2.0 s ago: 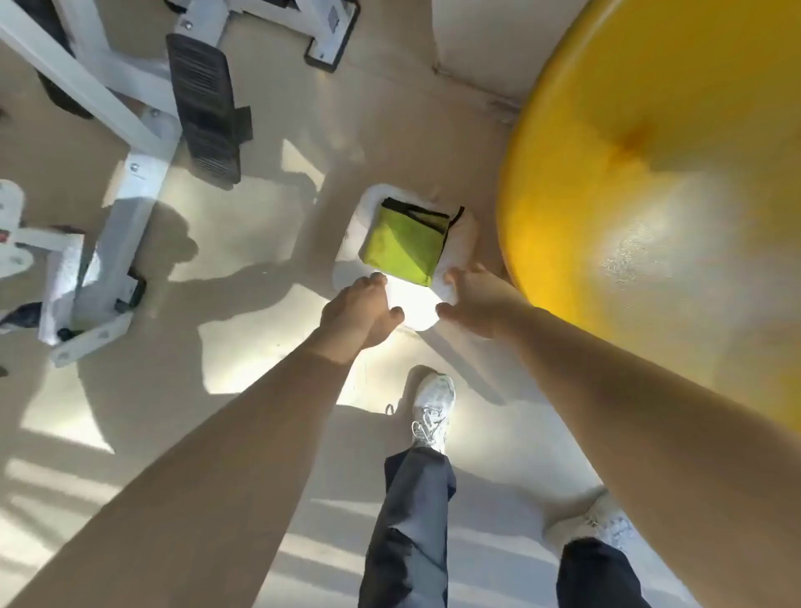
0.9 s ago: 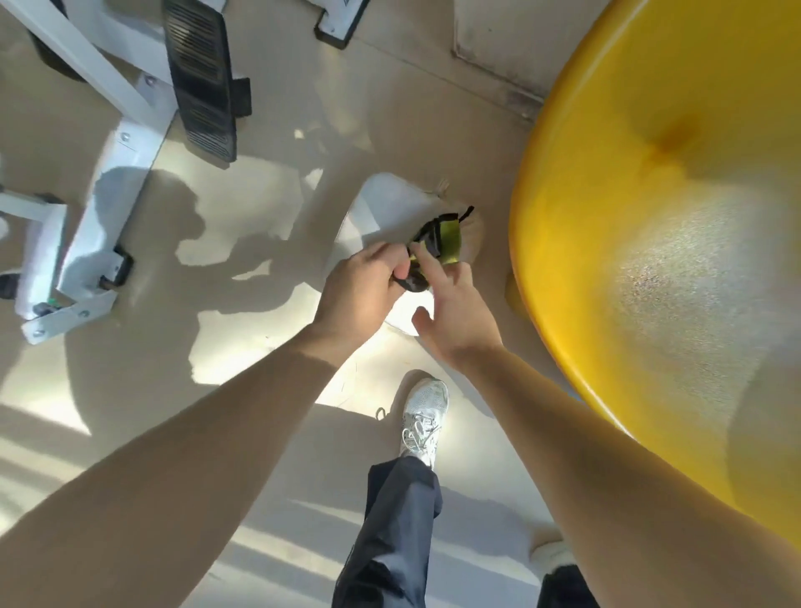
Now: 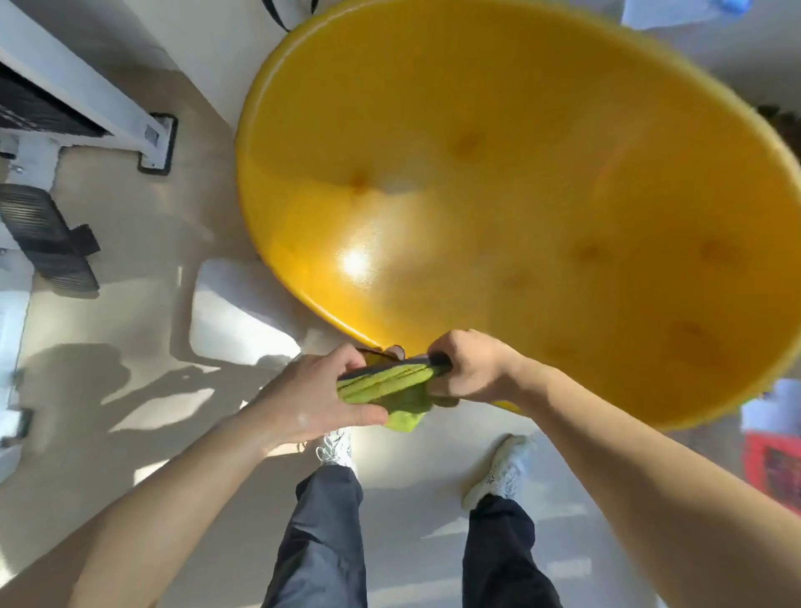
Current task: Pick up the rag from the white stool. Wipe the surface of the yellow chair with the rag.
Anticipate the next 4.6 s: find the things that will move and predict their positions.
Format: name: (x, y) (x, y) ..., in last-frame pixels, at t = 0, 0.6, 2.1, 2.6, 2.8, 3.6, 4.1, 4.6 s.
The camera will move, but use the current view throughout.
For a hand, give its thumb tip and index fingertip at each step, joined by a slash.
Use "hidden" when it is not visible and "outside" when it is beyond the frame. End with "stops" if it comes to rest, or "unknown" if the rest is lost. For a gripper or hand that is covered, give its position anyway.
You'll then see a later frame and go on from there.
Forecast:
green and gray rag: (394, 385) (573, 341) (523, 280) (512, 284) (516, 295) (606, 384) (621, 367) (659, 286)
left hand: (386, 412)/(362, 378) (495, 302)/(505, 309) (503, 315)/(495, 279) (499, 321)/(488, 284) (506, 340)/(497, 300) (596, 426)/(580, 387) (604, 417)/(605, 398) (664, 341)/(664, 327)
right hand: (433, 388)/(447, 381) (634, 338)/(623, 342) (515, 307)/(530, 273) (512, 314)/(513, 279) (517, 333)/(522, 302) (626, 402)/(618, 371) (653, 379)/(648, 351) (679, 309)/(675, 278)

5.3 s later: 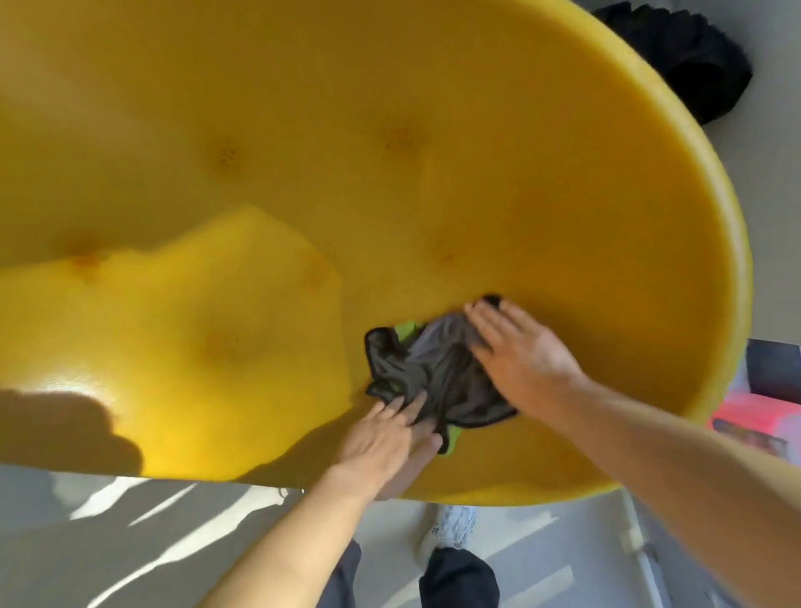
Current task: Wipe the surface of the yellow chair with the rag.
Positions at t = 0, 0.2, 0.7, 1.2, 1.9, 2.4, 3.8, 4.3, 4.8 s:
green and gray rag: (441, 370) (428, 252) (399, 321) (282, 407) (207, 365) (172, 418) outside outside (204, 359)
left hand: (427, 426)/(434, 402) (430, 291)/(420, 263) (373, 354)/(373, 328) (251, 423)/(255, 400) (182, 390)/(183, 361) (126, 415)/(140, 430) outside outside (165, 343)/(135, 287)
right hand: (488, 361)/(464, 323) (459, 254)/(456, 209) (446, 316)/(436, 278) (325, 459)/(295, 402) (236, 370)/(224, 324) (194, 465)/(150, 404) outside outside (269, 365)/(256, 357)

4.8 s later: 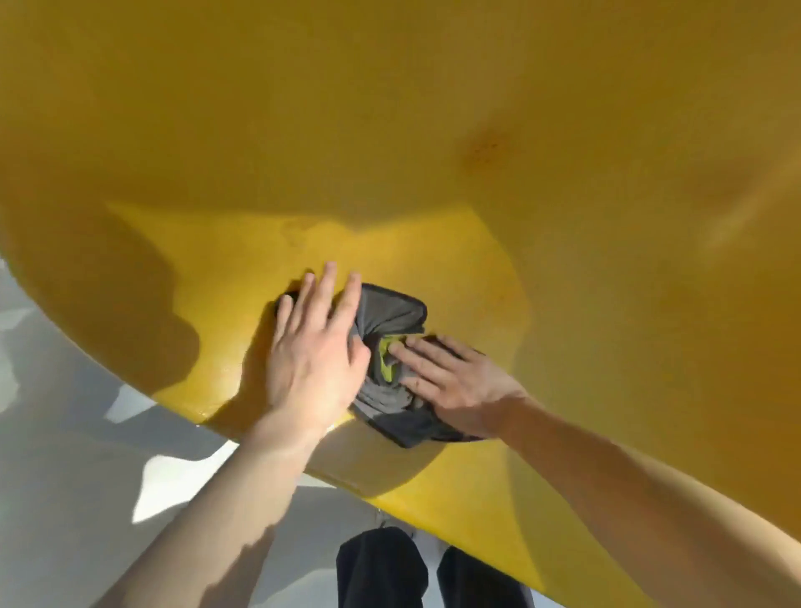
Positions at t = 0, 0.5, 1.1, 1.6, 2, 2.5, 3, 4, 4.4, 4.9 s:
green and gray rag: (378, 361) (467, 351) (360, 344) (363, 381) (409, 145) (435, 252) (674, 199) (528, 275) (485, 366) (117, 218)
left hand: (355, 336)/(350, 269) (471, 389)/(481, 360) (322, 360)/(325, 335) (336, 448)/(341, 434) (405, 194)/(383, 146) (397, 287)/(378, 230) (629, 269)/(629, 201) (457, 301)/(465, 264) (429, 415)/(441, 385) (70, 272)/(94, 249)
right hand: (433, 387)/(410, 368) (546, 346)/(521, 321) (397, 362)/(378, 336) (398, 405)/(377, 381) (462, 145)/(450, 118) (483, 257)/(455, 233) (728, 242)/(708, 195) (567, 286)/(547, 253) (481, 384)/(502, 357) (109, 217)/(171, 189)

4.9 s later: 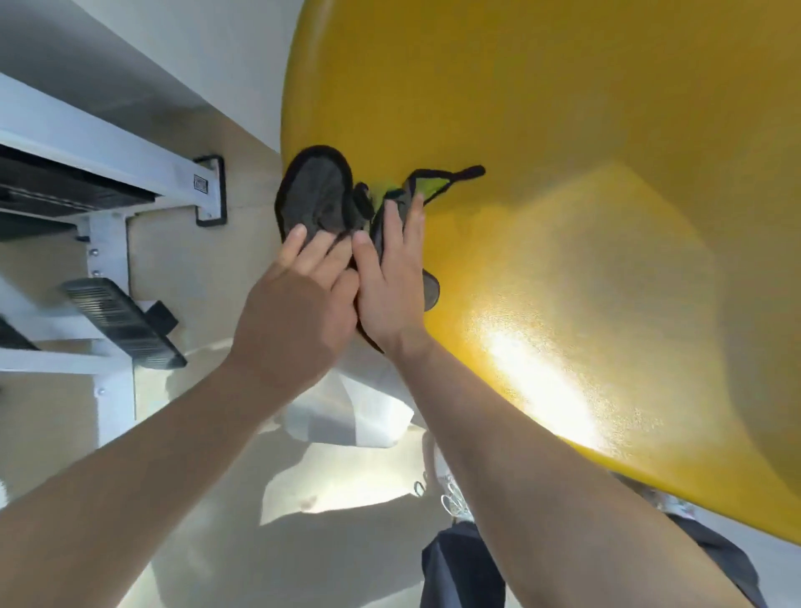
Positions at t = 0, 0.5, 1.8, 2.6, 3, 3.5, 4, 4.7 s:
green and gray rag: (357, 232) (634, 386) (401, 202) outside outside (498, 200) (452, 114) outside
left hand: (340, 281)/(342, 262) (608, 450)/(621, 423) (374, 224)/(364, 218) outside outside (492, 208)/(485, 170) (451, 147)/(455, 80) outside
right hand: (356, 231)/(380, 200) (642, 401)/(640, 366) (399, 219)/(430, 193) outside outside (470, 227)/(511, 194) (451, 138)/(465, 85) outside

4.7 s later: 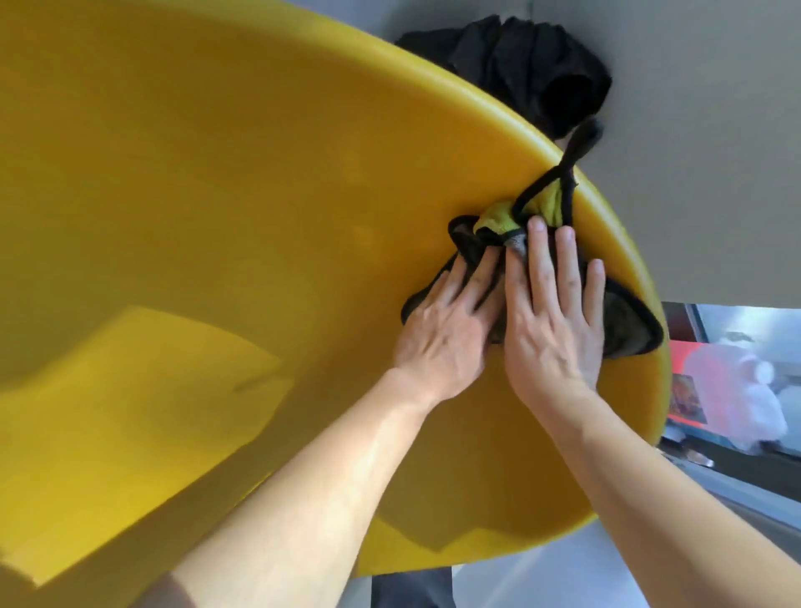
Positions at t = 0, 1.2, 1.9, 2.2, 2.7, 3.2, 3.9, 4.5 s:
green and gray rag: (526, 278) outside (265, 113) outside (221, 270) outside outside outside
left hand: (487, 324)/(503, 262) (39, 310)/outside (206, 203)/(174, 96) outside (184, 331)/(145, 261) outside outside outside
right hand: (521, 294)/(527, 235) outside (241, 116)/(197, 57) outside (247, 257)/(221, 222) outside outside outside

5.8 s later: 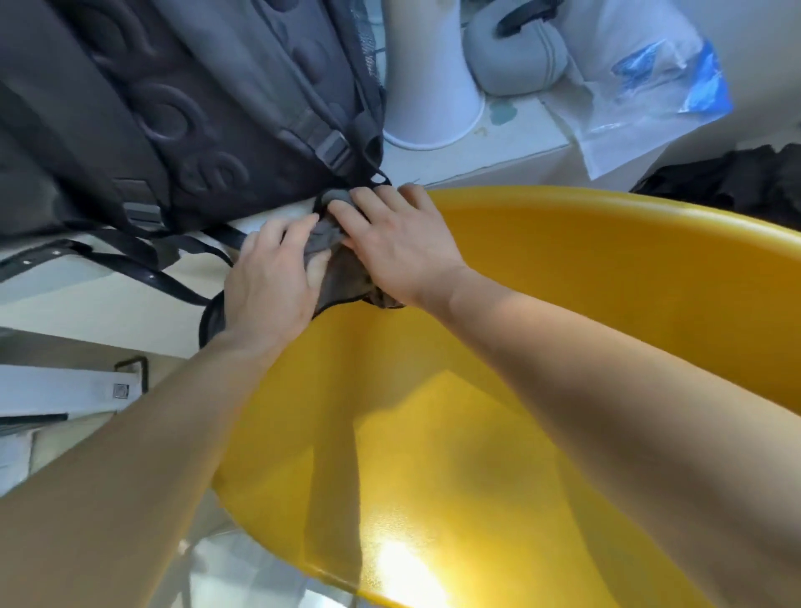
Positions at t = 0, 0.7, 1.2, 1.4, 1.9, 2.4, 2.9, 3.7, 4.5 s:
green and gray rag: (328, 263) (397, 232) (713, 258) outside outside outside (775, 218) outside (442, 599)
left hand: (322, 250)/(309, 221) (326, 247)/(320, 207) (754, 217)/(716, 226) outside outside outside (782, 152)/(747, 143) outside (435, 574)/(456, 568)
right hand: (351, 231)/(343, 199) (382, 197)/(400, 201) (793, 230)/(791, 235) outside outside outside outside outside outside

